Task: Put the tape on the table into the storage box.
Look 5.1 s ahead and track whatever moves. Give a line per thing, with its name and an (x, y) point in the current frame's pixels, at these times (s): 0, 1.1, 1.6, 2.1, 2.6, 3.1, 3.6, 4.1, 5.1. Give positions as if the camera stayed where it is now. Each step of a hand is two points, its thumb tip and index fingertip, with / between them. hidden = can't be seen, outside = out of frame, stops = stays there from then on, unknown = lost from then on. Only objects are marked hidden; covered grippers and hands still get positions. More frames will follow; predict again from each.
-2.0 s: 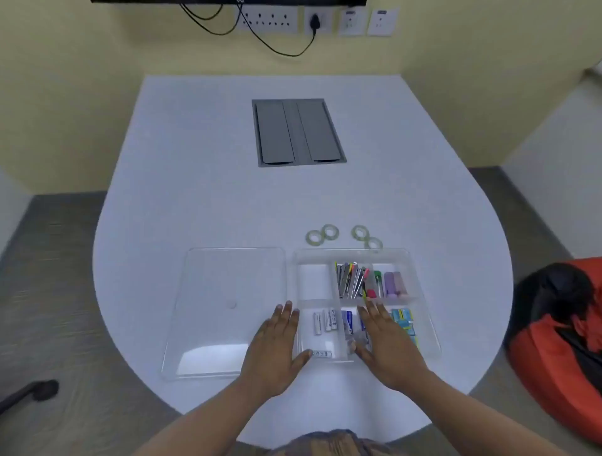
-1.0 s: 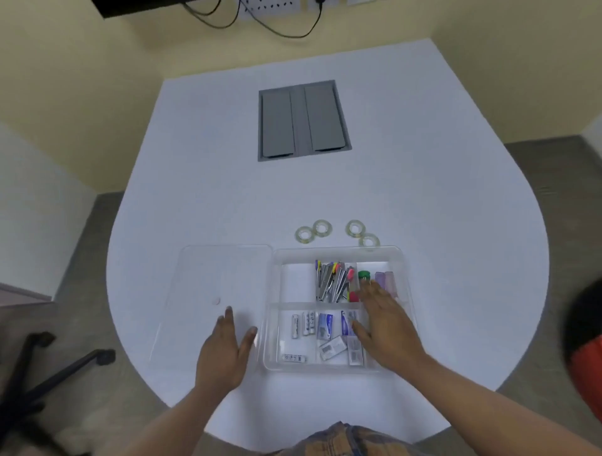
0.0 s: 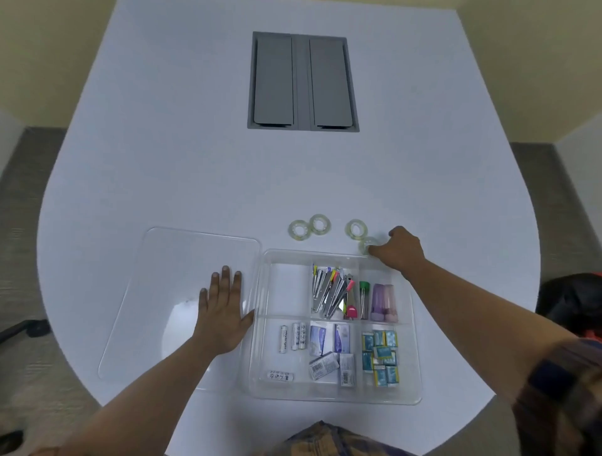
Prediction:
clear tape roll: (370, 245) (296, 288) (292, 303) stops
clear tape roll: (356, 229) (356, 229) (356, 229) (356, 229) (356, 228) (338, 232) (286, 281) (284, 288) (286, 287)
left hand: (254, 307)/(233, 273) (256, 311)/(233, 272) (255, 310)/(233, 273) (255, 310)/(233, 273) (255, 308)/(235, 274) (257, 309)/(234, 274) (254, 312)/(234, 273) (256, 311)/(234, 273) (308, 241)/(294, 222)
right hand: (366, 248)/(388, 240) (297, 302)/(289, 272) (303, 300)/(290, 289) (322, 236)/(324, 226) (349, 240)/(361, 219) (333, 244)/(338, 229) (298, 291)/(291, 285) (295, 297)/(290, 282) (331, 289)/(335, 254)

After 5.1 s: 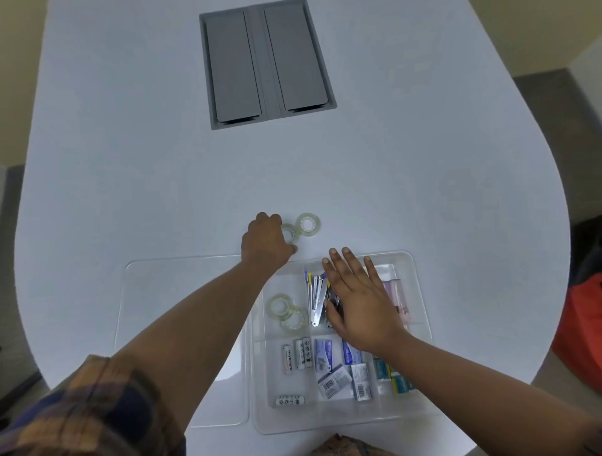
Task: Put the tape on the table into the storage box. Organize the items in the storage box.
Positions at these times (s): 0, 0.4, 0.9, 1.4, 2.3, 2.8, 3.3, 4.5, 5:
clear tape roll: (288, 233) (283, 228) (280, 296) (293, 300) (292, 297) stops
clear tape roll: (308, 224) (308, 224) (308, 224) (308, 224) (309, 224) (292, 226) (267, 297) (252, 334) (252, 334)
left hand: (296, 246)/(278, 227) (292, 242)/(276, 222) (287, 312)/(273, 283) (297, 314)/(285, 285) (308, 238)/(305, 208) (295, 237)/(286, 223) (270, 312)/(264, 301) (233, 365)/(202, 323) (234, 368)/(200, 326)
right hand: (329, 298)/(327, 259) (330, 298)/(328, 258) (330, 298)/(327, 258) (331, 298)/(327, 258) (332, 299)/(327, 258) (331, 299)/(326, 258) (331, 302)/(327, 258) (289, 338)/(289, 315) (276, 314)/(282, 301)

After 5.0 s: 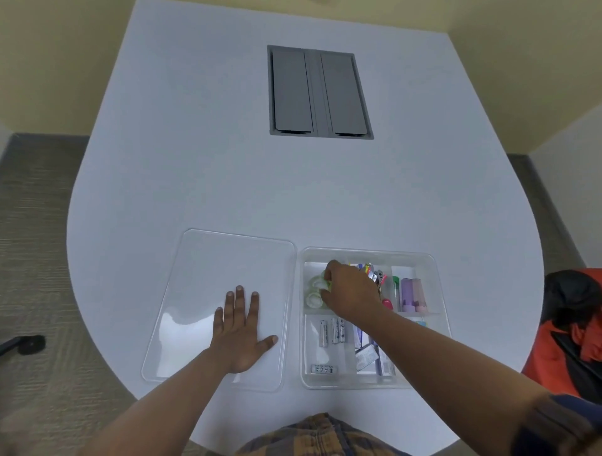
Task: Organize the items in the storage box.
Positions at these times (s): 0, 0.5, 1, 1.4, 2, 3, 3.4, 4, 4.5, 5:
clear tape roll: (328, 279) (321, 276) (319, 280) (319, 279) (316, 276) (312, 268) stops
clear tape roll: (315, 298) (315, 298) (315, 298) (315, 298) (315, 298) (315, 298) (315, 298) (315, 298) (328, 297) (320, 296)
right hand: (323, 289)/(329, 279) (323, 282)/(323, 278) (314, 286)/(323, 271) (339, 283)/(318, 272) (334, 282)/(321, 272) (323, 277)/(316, 267) (329, 275)/(328, 269) (328, 290)/(323, 279) (339, 286)/(333, 279) (335, 292)/(335, 289)

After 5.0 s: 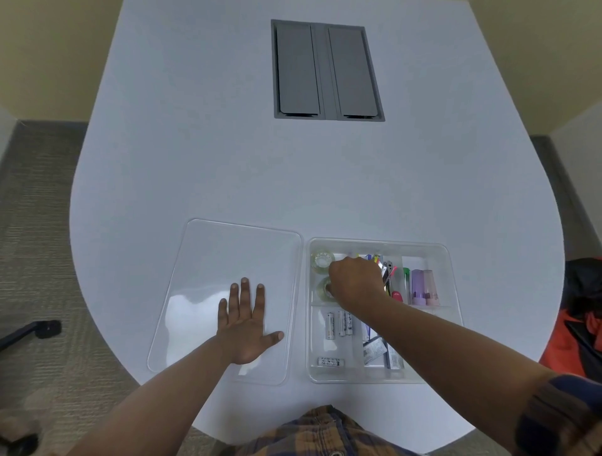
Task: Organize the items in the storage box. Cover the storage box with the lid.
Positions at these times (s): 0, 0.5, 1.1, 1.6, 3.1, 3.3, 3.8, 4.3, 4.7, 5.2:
clear plastic lid: (229, 297) (229, 297) (229, 297) (240, 299) (408, 328) (403, 319) (392, 306) (379, 305) (377, 309) (380, 310)
left hand: (282, 332)/(256, 285) (281, 332)/(256, 285) (226, 326)/(193, 294) (209, 330)/(171, 308) (359, 340)/(328, 304) (328, 329)/(320, 325) (326, 316)/(319, 324) (310, 311)/(304, 303) (313, 308)/(316, 315) (337, 318)/(323, 249)
right hand: (342, 284)/(342, 281) (329, 281)/(337, 272) (340, 349)/(354, 298) (340, 350)/(356, 298) (513, 349)/(498, 324) (511, 358)/(495, 331) (476, 340)/(477, 323) (461, 341)/(458, 335) (458, 354)/(463, 363) (444, 325)/(461, 272)

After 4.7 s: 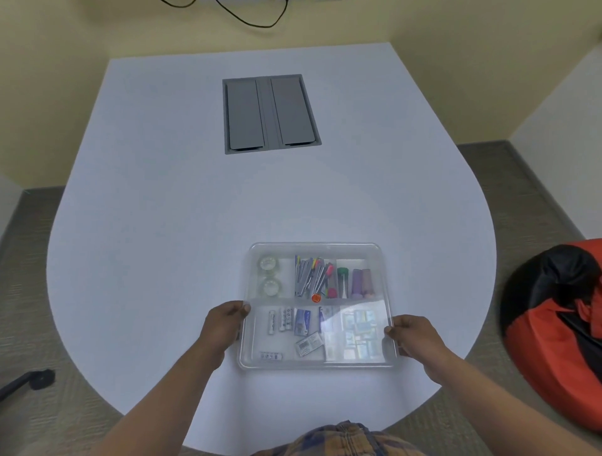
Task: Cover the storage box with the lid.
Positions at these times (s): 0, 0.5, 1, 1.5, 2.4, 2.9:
clear plastic lid: (316, 302) (317, 302) (316, 302) (314, 290) stops
clear compartment storage box: (316, 304) (316, 304) (316, 303) (314, 292) stops
left hand: (249, 304)/(254, 311) (269, 310)/(256, 252) (250, 326)/(260, 249) (250, 311)/(254, 251) (260, 312)/(253, 255) (268, 281)/(261, 245)
right hand: (389, 333)/(396, 340) (368, 305)/(382, 257) (372, 330)/(376, 251) (369, 323)/(373, 268) (359, 313)/(368, 258) (355, 281)/(373, 247)

